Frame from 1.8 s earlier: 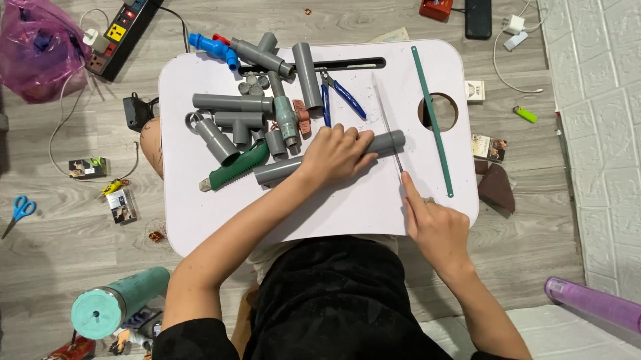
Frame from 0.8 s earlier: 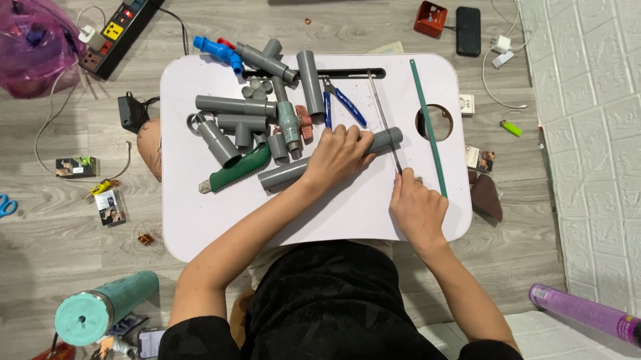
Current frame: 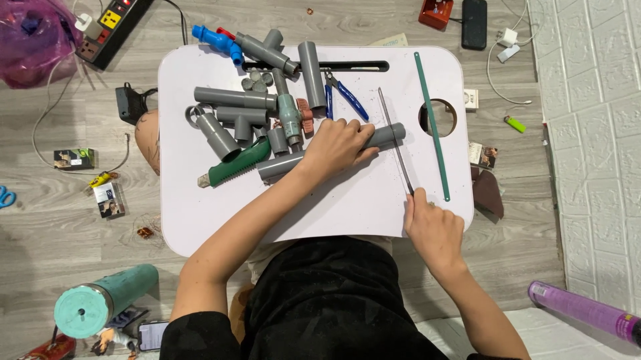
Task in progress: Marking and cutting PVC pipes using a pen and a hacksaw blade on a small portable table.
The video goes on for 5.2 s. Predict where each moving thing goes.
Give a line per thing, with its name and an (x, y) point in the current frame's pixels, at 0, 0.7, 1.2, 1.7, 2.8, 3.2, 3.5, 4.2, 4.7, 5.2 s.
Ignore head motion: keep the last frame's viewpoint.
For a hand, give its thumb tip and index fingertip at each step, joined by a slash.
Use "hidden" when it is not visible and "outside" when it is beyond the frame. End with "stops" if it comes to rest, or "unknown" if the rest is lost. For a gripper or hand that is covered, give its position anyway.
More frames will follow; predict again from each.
green hacksaw blade: (433, 126) (433, 126) (433, 126) (433, 126) (431, 125) (431, 128) (436, 128) (420, 131) (424, 131) (424, 124)
right hand: (409, 198)/(418, 210) (398, 193)/(411, 199) (393, 196)/(411, 210) (451, 122)/(457, 127) (438, 123)/(434, 105) (427, 120)/(435, 116) (429, 123)/(439, 121) (416, 133)/(420, 131) (421, 133)/(426, 133) (416, 128)/(424, 124)

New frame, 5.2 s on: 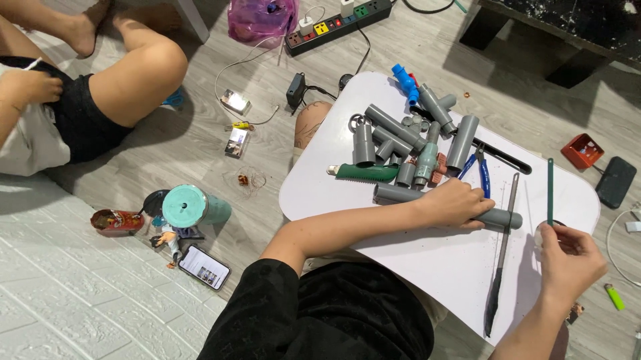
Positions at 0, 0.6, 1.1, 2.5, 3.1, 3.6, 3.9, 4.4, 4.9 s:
green hacksaw blade: (550, 228) (559, 229) (564, 219) (569, 231) (577, 229) (578, 231) (579, 229) (577, 227) (571, 226)
right hand: (547, 229)/(559, 230) (553, 229)/(567, 224) (565, 234)/(567, 212) (566, 222)/(563, 214) (573, 225)/(559, 217) (571, 227)/(556, 217) (571, 225)/(556, 216) stops

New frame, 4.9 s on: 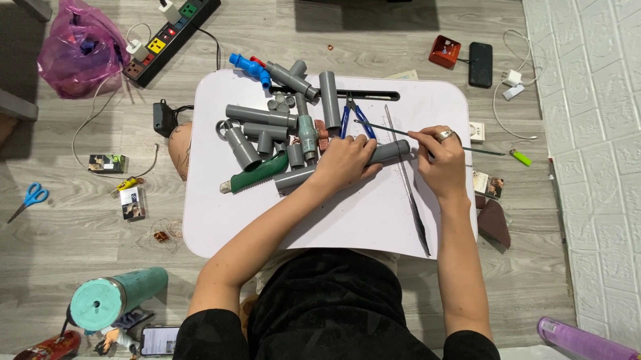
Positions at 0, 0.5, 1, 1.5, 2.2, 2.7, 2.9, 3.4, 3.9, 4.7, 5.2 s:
right hand: (424, 139)/(408, 136) (423, 139)/(407, 138) (422, 139)/(406, 137) (422, 138)/(407, 136) (419, 138)/(404, 137) (416, 138)/(404, 137) (420, 136)/(409, 136) (418, 137)/(405, 138) (416, 139)/(404, 139) (430, 142)/(417, 138) (434, 141)/(422, 138)

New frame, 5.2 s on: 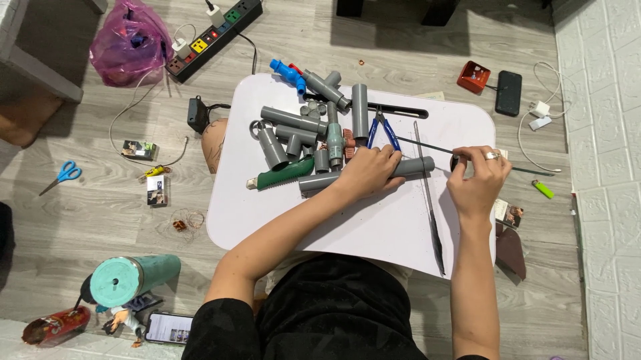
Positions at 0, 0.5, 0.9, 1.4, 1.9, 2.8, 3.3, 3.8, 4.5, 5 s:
green hacksaw blade: (473, 156) (480, 159) (483, 159) (486, 160) (483, 161) (477, 159) (469, 160) (480, 162) (481, 179) (481, 178)
left hand: (400, 178)/(392, 159) (408, 177)/(393, 152) (410, 172)/(404, 135) (407, 172)/(403, 140) (407, 173)/(401, 144) (408, 170)/(400, 144) (407, 171)/(406, 140) (409, 168)/(412, 126) (401, 177)/(412, 132) (403, 177)/(416, 130)
right hand: (464, 159)/(454, 155) (470, 161)/(457, 153) (469, 163)/(461, 157) (458, 157)/(456, 155) (456, 159)/(451, 157) (451, 158)/(448, 157) (448, 161)/(443, 156) (460, 156)/(450, 152) (442, 160)/(455, 184) (446, 156)/(448, 153)

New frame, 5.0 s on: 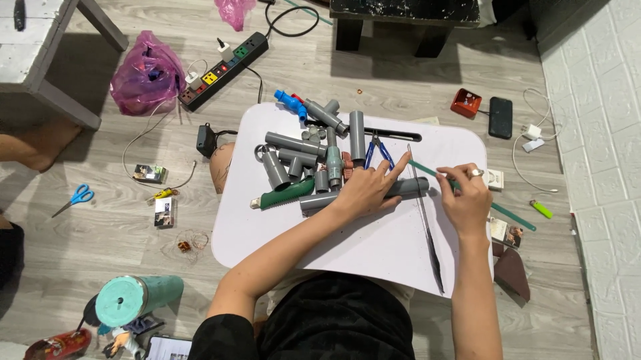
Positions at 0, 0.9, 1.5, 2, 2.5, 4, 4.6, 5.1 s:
left hand: (398, 195)/(407, 151) (398, 196)/(406, 149) (402, 177)/(392, 144) (370, 173)/(373, 170) (389, 197)/(384, 180) stops
right hand: (437, 175)/(439, 171) (444, 171)/(452, 195) (452, 173)/(457, 197) (452, 170)/(457, 190) (430, 167)/(445, 181) (436, 180)/(446, 195) (449, 172)/(452, 173) (436, 172)/(430, 162)

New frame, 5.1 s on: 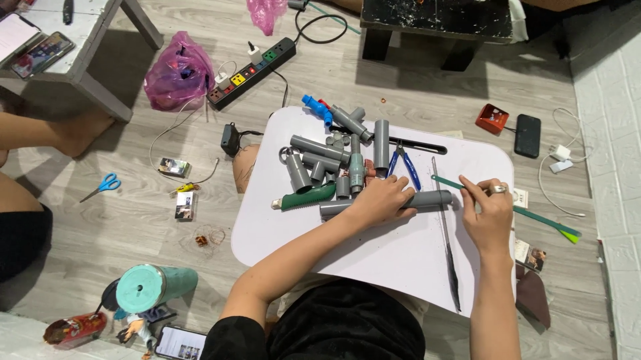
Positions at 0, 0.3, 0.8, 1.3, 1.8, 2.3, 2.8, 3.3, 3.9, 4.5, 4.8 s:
green hacksaw blade: (504, 205) (499, 202) (491, 200) (497, 204) (492, 207) (495, 208) (494, 205) (496, 219) (498, 203) (491, 201) (491, 201)
right hand: (463, 188)/(458, 176) (469, 188)/(454, 177) (468, 194)/(443, 182) (460, 198)/(451, 195) (454, 209)/(449, 210) (456, 213)/(451, 211) (458, 208)/(454, 208) (460, 222)/(458, 216) (473, 197)/(461, 189) (467, 194)/(449, 188) (459, 195)/(458, 193)

